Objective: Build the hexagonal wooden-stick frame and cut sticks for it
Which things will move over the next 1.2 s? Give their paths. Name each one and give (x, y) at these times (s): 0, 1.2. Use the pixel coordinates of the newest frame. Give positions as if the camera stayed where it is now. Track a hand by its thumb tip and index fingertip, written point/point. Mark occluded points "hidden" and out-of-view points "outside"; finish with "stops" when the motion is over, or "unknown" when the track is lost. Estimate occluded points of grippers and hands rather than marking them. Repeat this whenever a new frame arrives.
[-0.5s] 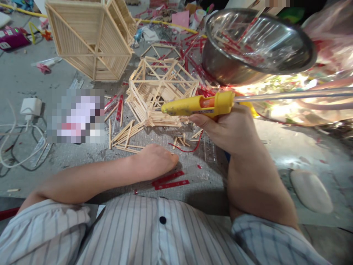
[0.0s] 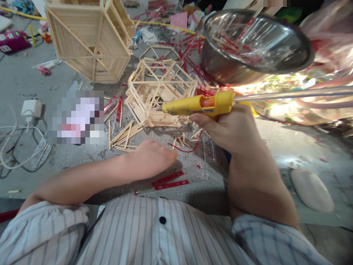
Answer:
left hand: (164, 156)/(163, 160) (152, 140)/(152, 145)
right hand: (191, 116)/(194, 124) (193, 115)/(191, 116)

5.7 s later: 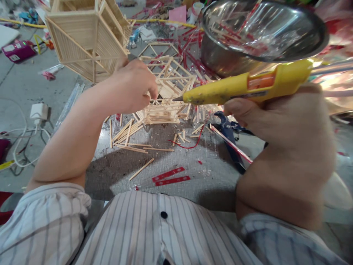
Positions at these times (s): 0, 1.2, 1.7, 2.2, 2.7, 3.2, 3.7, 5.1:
yellow hot glue gun: (251, 85) (321, 63) (320, 63) (319, 63) (318, 63) (304, 66) (292, 68) (225, 88)
left hand: (150, 95)/(152, 104) (177, 144)/(171, 144) (179, 136)/(177, 135) (184, 138)/(174, 138) (186, 126)/(186, 123) (186, 132)/(187, 130) (188, 127)/(187, 129) (175, 143)/(176, 146)
right hand: (222, 99)/(226, 103) (259, 85)/(265, 90) unknown

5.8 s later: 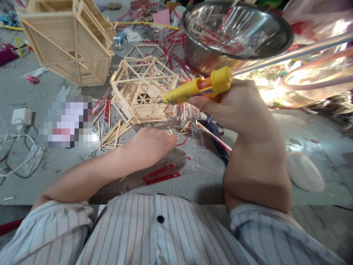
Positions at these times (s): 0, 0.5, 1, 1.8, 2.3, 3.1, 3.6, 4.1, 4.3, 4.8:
yellow hot glue gun: (200, 88) (202, 87) (205, 86) (208, 86) (210, 86) (231, 79) (235, 77) (233, 77) stops
left hand: (164, 142)/(164, 147) (162, 143)/(161, 147) (159, 142)/(159, 147) (157, 139)/(159, 144) (154, 135)/(156, 137) (159, 94)/(154, 99) (159, 99)/(155, 101) (162, 99)/(158, 102) stops
right hand: (187, 98)/(196, 108) (186, 100)/(195, 104) (192, 97)/(199, 105) (195, 95)/(202, 103) (195, 98)/(202, 104) (218, 88)/(217, 98) (227, 92)/(220, 92) (220, 90)/(210, 89) (213, 89)/(213, 88) (214, 88)/(215, 91)

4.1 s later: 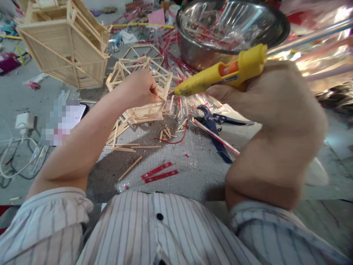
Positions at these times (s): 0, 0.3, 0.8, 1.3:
right hand: (208, 87)/(203, 87) (203, 87)/(206, 85) (204, 86)/(208, 88) (208, 89)/(211, 90)

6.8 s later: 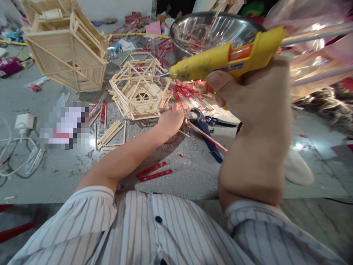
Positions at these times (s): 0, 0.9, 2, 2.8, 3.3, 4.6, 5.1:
yellow hot glue gun: (232, 59) (228, 60) (227, 61) (229, 59) (225, 62) (216, 66) (173, 92)
left hand: (177, 116)/(178, 116) (176, 119)/(179, 115) (188, 118)/(187, 105) (162, 131)/(161, 133) (168, 124)/(169, 127) (173, 127)/(179, 126) (150, 144)/(156, 146)

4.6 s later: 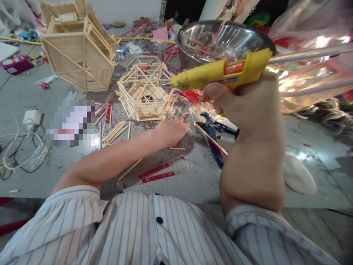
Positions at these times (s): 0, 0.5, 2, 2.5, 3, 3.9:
yellow hot glue gun: (225, 72) (180, 95) (174, 98) (175, 97) (179, 96) (178, 96)
left hand: (177, 129)/(183, 129) (154, 145)/(160, 148) (158, 148)/(158, 150) stops
right hand: (202, 88)/(201, 87) (166, 105)/(174, 109) (163, 106)/(171, 110) (164, 105)/(172, 111) (168, 105)/(173, 105) (167, 106)/(171, 105)

